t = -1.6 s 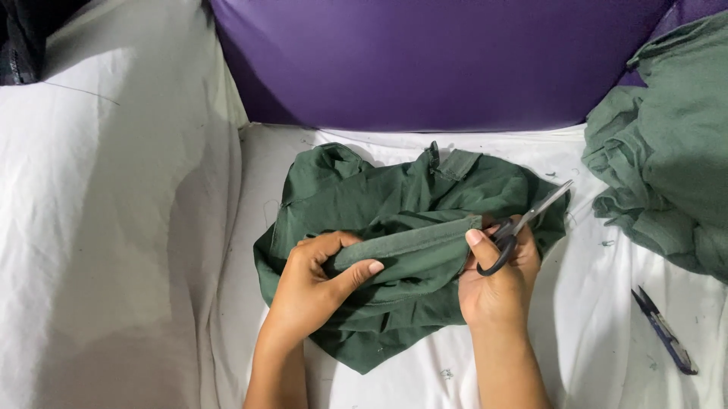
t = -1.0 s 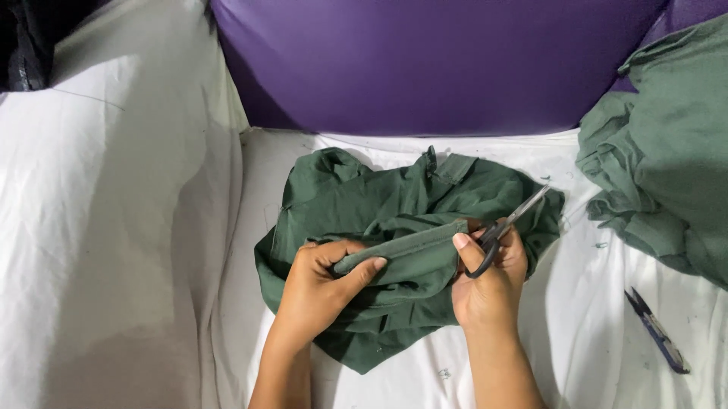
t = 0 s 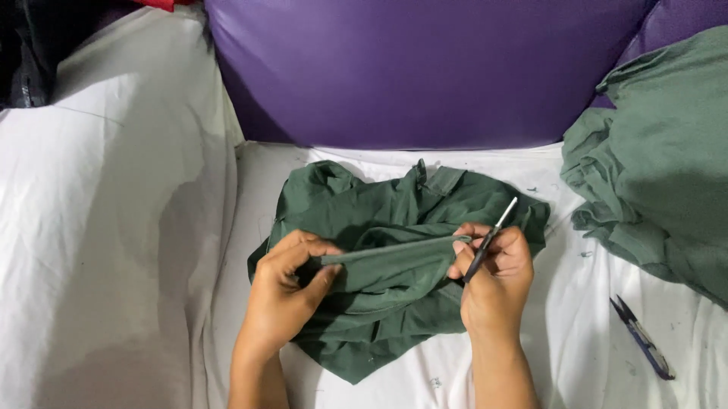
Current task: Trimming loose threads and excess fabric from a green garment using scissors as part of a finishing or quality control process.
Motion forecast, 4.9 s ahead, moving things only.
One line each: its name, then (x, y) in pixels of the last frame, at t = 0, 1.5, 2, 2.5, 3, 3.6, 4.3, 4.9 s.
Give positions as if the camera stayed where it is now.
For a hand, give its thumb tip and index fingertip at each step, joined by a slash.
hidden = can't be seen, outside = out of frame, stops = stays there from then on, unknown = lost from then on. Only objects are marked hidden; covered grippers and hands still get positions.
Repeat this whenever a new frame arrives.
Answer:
dark green garment: (389, 264) (394, 257) (387, 260) (383, 256) stops
black-handled scissors: (488, 241) (494, 264) (492, 255) (413, 269) (476, 233) (424, 271) (442, 261) (451, 260)
left hand: (336, 266)/(341, 258) (302, 253)/(291, 247) (311, 247)/(301, 239) (307, 246)/(299, 240) (332, 247)/(344, 257) (368, 278)/(366, 287) (391, 289)/(384, 286) (375, 270)/(377, 286)
right hand: (458, 246)/(482, 252) (453, 261)/(481, 258) (444, 256)/(472, 260) (393, 273)/(425, 275) (445, 234)/(463, 241) (394, 280)/(422, 274) (408, 274)/(429, 265) (410, 269)/(429, 262)

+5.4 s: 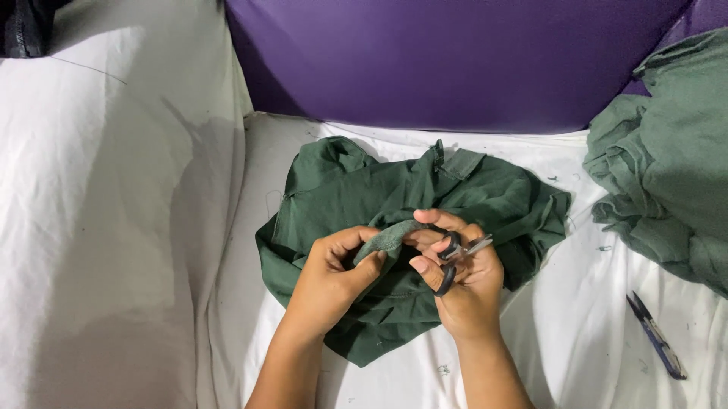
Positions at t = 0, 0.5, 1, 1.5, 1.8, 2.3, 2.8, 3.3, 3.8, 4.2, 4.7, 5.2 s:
black-handled scissors: (458, 254) (461, 253) (453, 247) (478, 239) (490, 236) (484, 242) (483, 240) (513, 237) (457, 272) (454, 325) (513, 234) (482, 254)
left hand: (382, 253)/(395, 255) (380, 251)/(393, 256) (383, 251)/(390, 266) (342, 234)/(348, 262) (312, 222)/(354, 243) (386, 253)/(368, 268) (375, 246)/(366, 265) (358, 241)/(351, 242) (382, 253)/(393, 250) (342, 235)/(358, 226) (347, 242)/(318, 247) (355, 284)/(374, 276)
right hand: (417, 258)/(441, 253) (423, 253)/(450, 252) (419, 251)/(441, 249) (436, 240)/(457, 242) (450, 236)/(468, 237) (448, 241)/(469, 239) (446, 241)/(465, 240) (476, 231)/(499, 230) (415, 281)/(444, 268) (424, 341)/(442, 319) (468, 238)/(490, 234) (454, 250)/(471, 248)

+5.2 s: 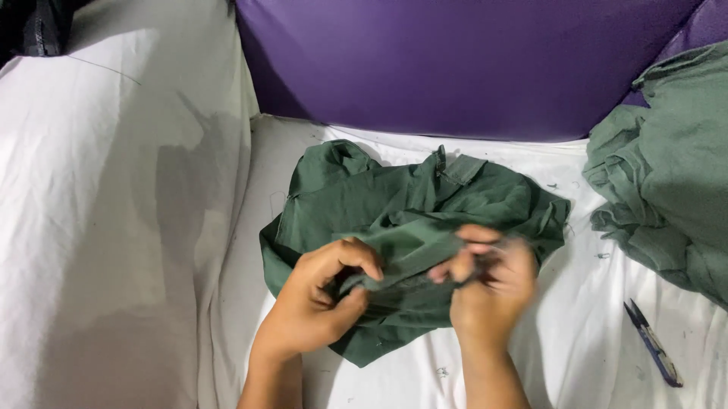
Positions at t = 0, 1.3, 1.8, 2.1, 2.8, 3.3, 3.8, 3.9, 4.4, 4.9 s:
black-handled scissors: (483, 259) (530, 241) (458, 254) (479, 255) (520, 243) (516, 241) (495, 244) (501, 241) (498, 230) (449, 248)
left hand: (359, 286)/(378, 278) (337, 258)/(360, 229) (320, 227)/(329, 183) (326, 219)/(329, 191) (330, 233)/(346, 184) (380, 240)/(325, 183) (394, 241)/(326, 181) (384, 236)/(317, 178) (339, 226)/(269, 176) (334, 239)/(279, 179)
right hand: (456, 255)/(472, 254) (477, 245)/(506, 242) (447, 254)/(477, 258) (438, 256)/(472, 252) (467, 245)/(494, 241) (470, 246)/(498, 239) (450, 247)/(483, 240) (458, 244)/(489, 242) (465, 235)/(482, 229) (422, 257)/(443, 245)

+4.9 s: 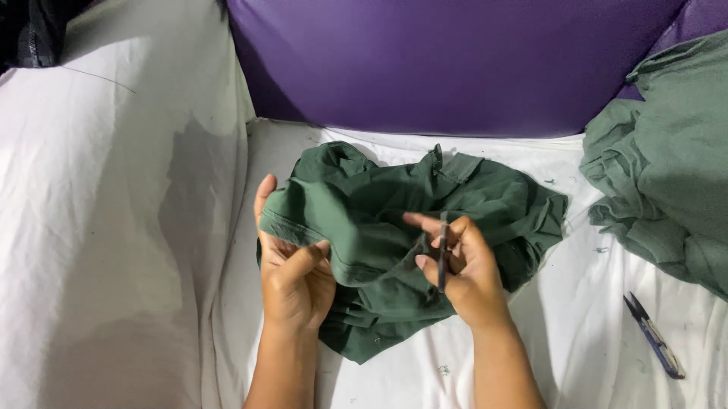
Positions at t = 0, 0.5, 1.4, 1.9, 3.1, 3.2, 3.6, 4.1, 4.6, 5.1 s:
black-handled scissors: (442, 250) (483, 263) (482, 251) (455, 277) (439, 226) (442, 228) (431, 234) (413, 249) (438, 247) (444, 242)
left hand: (325, 244)/(269, 185) (294, 221)/(237, 195) (323, 221)/(321, 229) (388, 239)/(386, 248) (372, 237)/(362, 215) (369, 236)/(361, 215) (373, 238)/(361, 205) (370, 237)/(361, 205) (398, 249)/(399, 232) (405, 254)/(405, 246)
right hand: (415, 260)/(437, 247) (456, 248)/(488, 257) (450, 242)/(487, 248) (416, 272)/(446, 265) (420, 257)/(457, 233) (425, 255)/(460, 238) (416, 262)/(449, 255) (410, 285)/(446, 259) (417, 259)/(457, 255) (417, 257)/(448, 253)

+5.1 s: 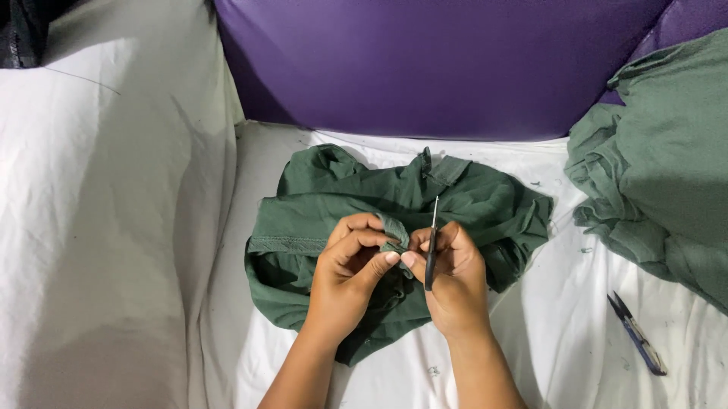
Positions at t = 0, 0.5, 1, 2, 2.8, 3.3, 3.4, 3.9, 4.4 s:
black-handled scissors: (432, 242) (410, 251) (403, 254) (404, 251) (438, 254) (436, 258) (440, 251) (458, 232) (507, 227)
left hand: (394, 254)/(393, 245) (372, 240)/(371, 242) (367, 237)/(367, 235) (366, 236)/(364, 234) (388, 249)/(386, 253) (392, 253)/(387, 271) (391, 254)/(386, 266) (382, 249)/(385, 261) (353, 241)/(340, 236)
right hand: (406, 257)/(436, 253) (400, 282)/(432, 259) (396, 285)/(430, 260) (405, 278)/(435, 257) (408, 259)/(432, 259) (405, 265)/(426, 261) (410, 260)/(431, 256) (422, 251)/(441, 247) (462, 231)/(484, 236)

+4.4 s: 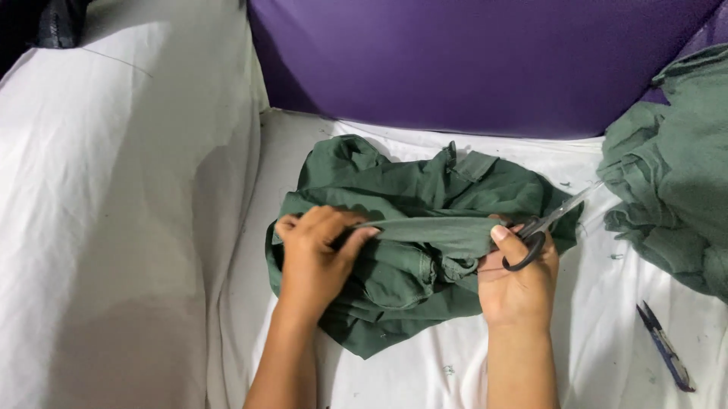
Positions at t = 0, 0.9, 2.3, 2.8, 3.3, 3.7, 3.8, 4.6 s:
dark green garment: (409, 239) (411, 239) (419, 236) (427, 236) (415, 232) (423, 232) (423, 231) (422, 237)
black-handled scissors: (540, 226) (536, 231) (523, 229) (512, 229) (532, 229) (518, 231) (521, 230) (531, 229)
left hand: (377, 232)/(365, 226) (388, 246)/(371, 238) (358, 252)/(390, 245) (427, 235)/(418, 240) (430, 301)/(416, 316) (432, 257)/(428, 234) (430, 257)/(427, 242) (411, 263)/(411, 249)
right hand: (491, 228)/(514, 234) (492, 224)/(514, 232) (478, 232)/(498, 235) (465, 232)/(485, 234) (486, 230)/(508, 232) (470, 234)/(493, 237) (471, 232)/(494, 237) (489, 231)/(516, 230)

